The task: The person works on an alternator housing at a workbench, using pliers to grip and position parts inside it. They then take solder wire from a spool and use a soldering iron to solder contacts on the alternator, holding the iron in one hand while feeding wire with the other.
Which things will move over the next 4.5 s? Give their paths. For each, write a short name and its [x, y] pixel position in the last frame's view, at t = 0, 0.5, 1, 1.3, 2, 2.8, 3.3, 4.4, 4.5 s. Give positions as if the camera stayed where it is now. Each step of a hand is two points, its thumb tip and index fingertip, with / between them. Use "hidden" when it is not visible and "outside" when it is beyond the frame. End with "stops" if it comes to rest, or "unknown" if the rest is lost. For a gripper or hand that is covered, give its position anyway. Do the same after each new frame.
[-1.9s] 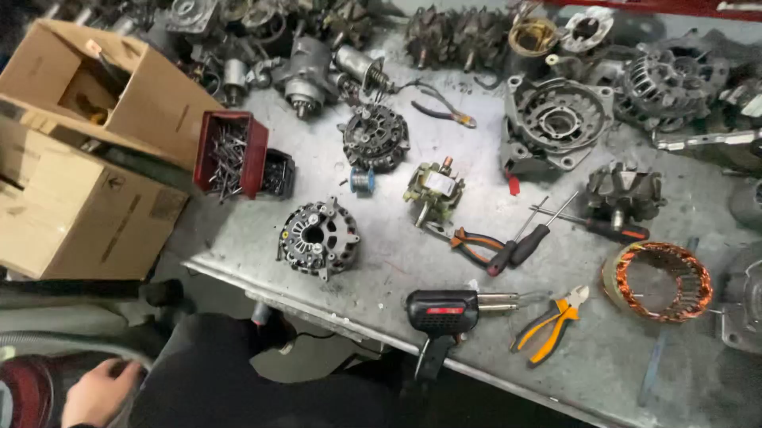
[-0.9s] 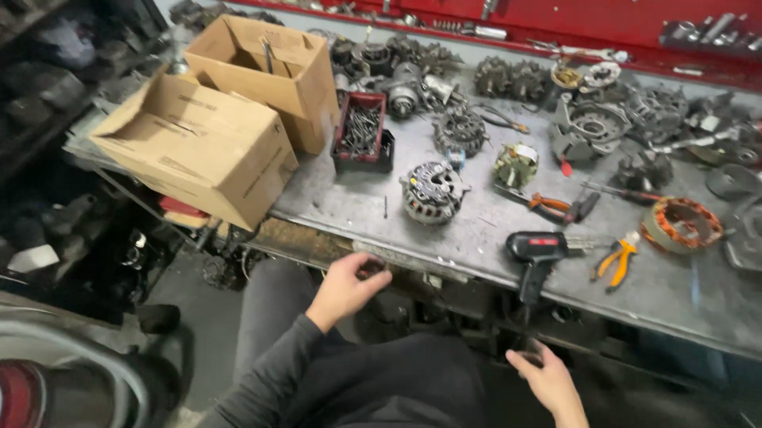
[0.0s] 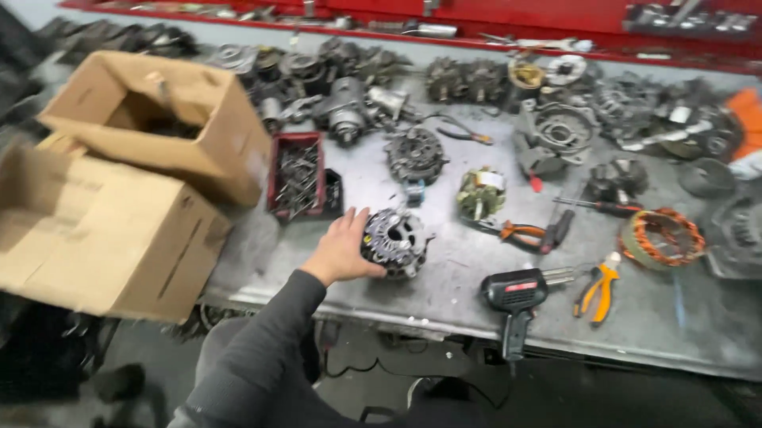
round alternator housing with black rectifier and yellow terminal: [395, 243] [399, 235] [388, 250] [387, 241] [396, 246] [400, 253] [409, 254] stops
left hand: [381, 273]/[367, 207] [387, 263]/[373, 213] [366, 265]/[357, 238] [352, 266]/[345, 240] [374, 290]/[394, 213] [391, 272]/[398, 222] [384, 304]/[426, 237] [399, 302]/[428, 230] [398, 302]/[427, 230]

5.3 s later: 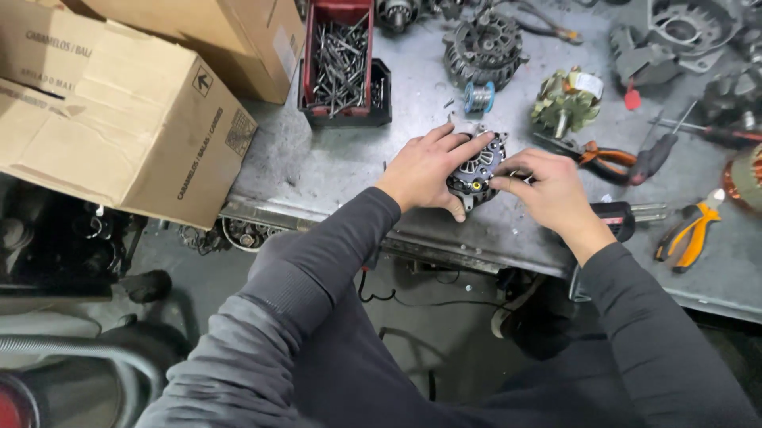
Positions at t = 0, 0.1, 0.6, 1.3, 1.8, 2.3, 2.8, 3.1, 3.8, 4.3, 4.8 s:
round alternator housing with black rectifier and yellow terminal: [474, 168] [474, 169] [476, 168] [463, 162] [461, 163] [480, 172] [481, 174] [495, 181] [491, 168] stops
long-nose pliers with orange and black handles: [589, 153] [589, 153] [589, 153] [589, 153] [589, 153] [589, 153] [595, 170] [645, 168] [541, 251] [515, 280] [515, 277]
left hand: [454, 223]/[491, 134] [455, 222]/[490, 132] [462, 219]/[491, 135] [428, 188]/[446, 129] [449, 183]/[450, 149] [448, 202]/[457, 131] [450, 225]/[468, 148] [461, 227]/[487, 134] [475, 230]/[486, 145] [460, 218]/[485, 139] [457, 217]/[483, 138]
right hand: [496, 183]/[502, 172] [502, 183]/[502, 171] [499, 183]/[500, 171] [568, 185]/[586, 165] [563, 185]/[578, 170] [605, 182]/[622, 147] [596, 194]/[615, 165] [639, 182]/[649, 170] [533, 265]/[521, 268] [505, 289]/[494, 293] [509, 290]/[496, 285]

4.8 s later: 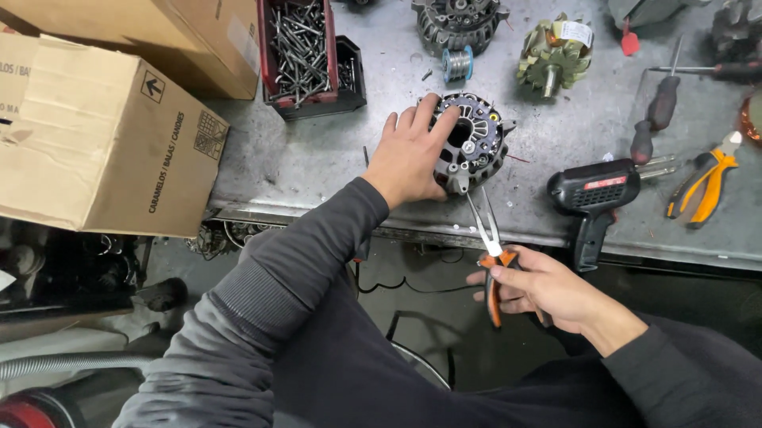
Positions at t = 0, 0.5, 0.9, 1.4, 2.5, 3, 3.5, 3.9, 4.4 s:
round alternator housing with black rectifier and yellow terminal: [467, 140] [469, 139] [462, 137] [462, 137] [460, 148] [458, 149] [454, 142] [424, 140] [422, 143]
long-nose pliers with orange and black handles: [497, 257] [504, 253] [508, 160] [395, 114] [424, 135] [422, 138] [418, 127] [384, 106] [377, 118]
thin screwdriver with dark handle: [643, 125] [643, 125] [643, 125] [642, 116] [473, 257] [503, 253] [526, 254] [523, 259] [471, 258]
left hand: [438, 197]/[455, 109] [442, 195]/[458, 104] [470, 113]/[485, 104] [407, 105]/[411, 93] [440, 189]/[416, 140] [437, 186]/[417, 141] [426, 178]/[410, 131] [374, 135]/[375, 104] [391, 154]/[371, 123]
right hand: [498, 268]/[485, 263] [522, 284]/[490, 260] [558, 161]/[534, 144] [632, 129]/[662, 129] [459, 277]/[476, 249] [500, 273]/[506, 240] [526, 276]/[525, 243] [523, 269]/[527, 241] [472, 266]/[478, 241]

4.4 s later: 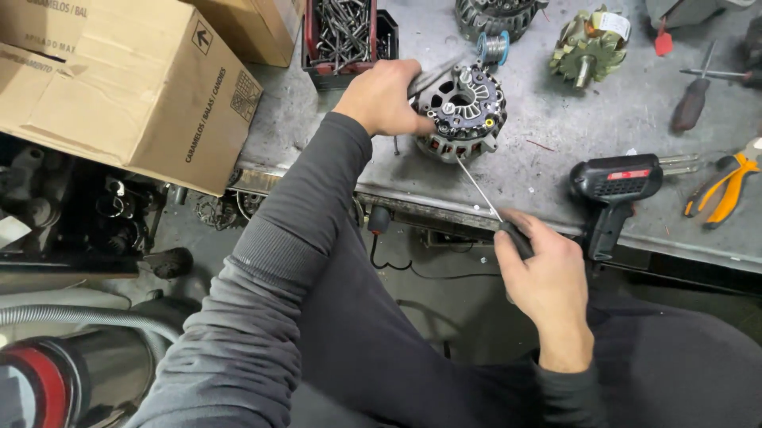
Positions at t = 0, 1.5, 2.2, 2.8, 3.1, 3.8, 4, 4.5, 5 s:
long-nose pliers with orange and black handles: [417, 86] [427, 109] [429, 93] [424, 98] [429, 101] [426, 105] [426, 107] [422, 97] [415, 106]
thin screwdriver with dark handle: [502, 224] [505, 167] [487, 184] [528, 120] [529, 107] [516, 113] [517, 113] [572, 113] [531, 130]
left hand: [427, 122]/[409, 91] [435, 137]/[422, 73] [444, 114]/[440, 69] [445, 122]/[440, 70] [448, 124]/[441, 73] [446, 126]/[439, 72] [446, 127]/[437, 74] [446, 120]/[437, 69] [431, 141]/[439, 66]
right hand: [503, 232]/[509, 209] [485, 174]/[487, 174] [488, 197]/[480, 186] [534, 133]/[535, 123] [532, 120]/[533, 115] [518, 123]/[523, 117] [518, 122]/[524, 116] [555, 121]/[559, 119] [520, 140]/[545, 105]

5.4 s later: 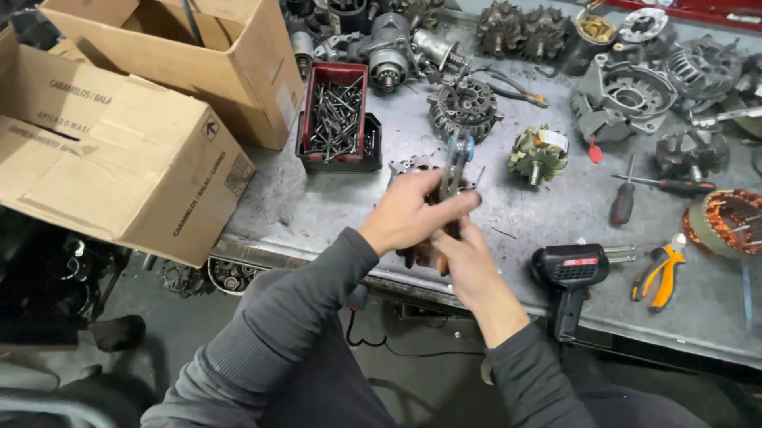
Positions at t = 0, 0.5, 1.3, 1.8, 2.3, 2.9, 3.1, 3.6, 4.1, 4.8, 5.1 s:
round alternator housing with black rectifier and yellow terminal: [423, 196] [430, 203] [432, 199] [435, 199] [442, 200] [447, 198] [444, 201] [440, 201] [439, 188] [450, 199] [449, 200]
long-nose pliers with orange and black handles: [448, 202] [436, 273] [425, 277] [431, 270] [434, 266] [468, 274] [478, 272] [445, 280] [463, 274] [501, 258] [497, 256]
left hand: [464, 198]/[457, 181] [401, 242]/[427, 165] [401, 242]/[424, 168] [410, 245]/[424, 168] [428, 248]/[428, 175] [448, 241]/[428, 176] [437, 215]/[430, 176] [421, 241]/[428, 184] [444, 236]/[419, 171] [432, 242]/[437, 184] [433, 242]/[437, 184]
right hand: [430, 230]/[428, 211] [443, 272]/[423, 271] [429, 279]/[408, 276] [430, 270]/[410, 271] [423, 265]/[417, 271] [471, 279]/[449, 276] [480, 277]/[459, 272] [447, 285]/[428, 280] [460, 282]/[448, 275] [498, 271]/[500, 275] [494, 264]/[491, 270]

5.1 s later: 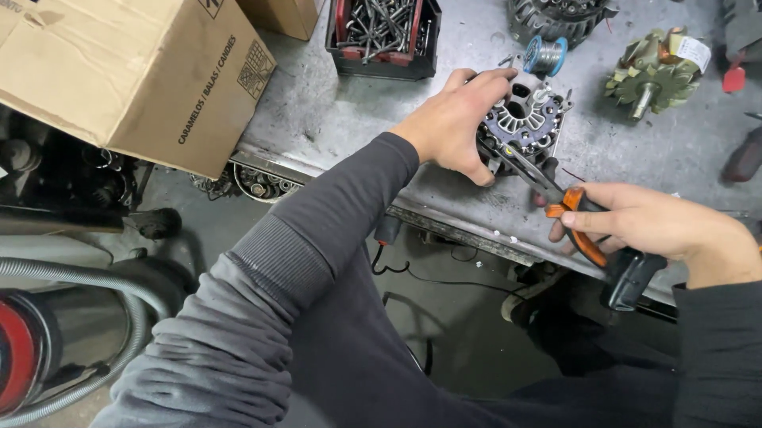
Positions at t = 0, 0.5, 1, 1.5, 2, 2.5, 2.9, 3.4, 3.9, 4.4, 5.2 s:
long-nose pliers with orange and black handles: [566, 203] [566, 202] [561, 204] [559, 215] [557, 212] [556, 208] [557, 207] [585, 224] [512, 217] [500, 225] [492, 227]
left hand: [485, 177]/[506, 98] [485, 178]/[506, 97] [484, 177]/[505, 97] [482, 178]/[503, 97] [482, 180]/[503, 97] [482, 179]/[505, 98] [483, 178]/[505, 96] [501, 177]/[497, 86] [485, 165]/[479, 112] [464, 165]/[498, 77] [486, 174]/[493, 97]
right hand: [559, 214]/[552, 218] [561, 210]/[561, 221] [545, 217]/[566, 237] [554, 227]/[557, 245] [550, 220]/[556, 239] [544, 224]/[552, 238] [547, 223]/[567, 227] [577, 241]/[567, 245] [523, 223]/[492, 204] [504, 227]/[477, 216] [495, 232]/[471, 215]

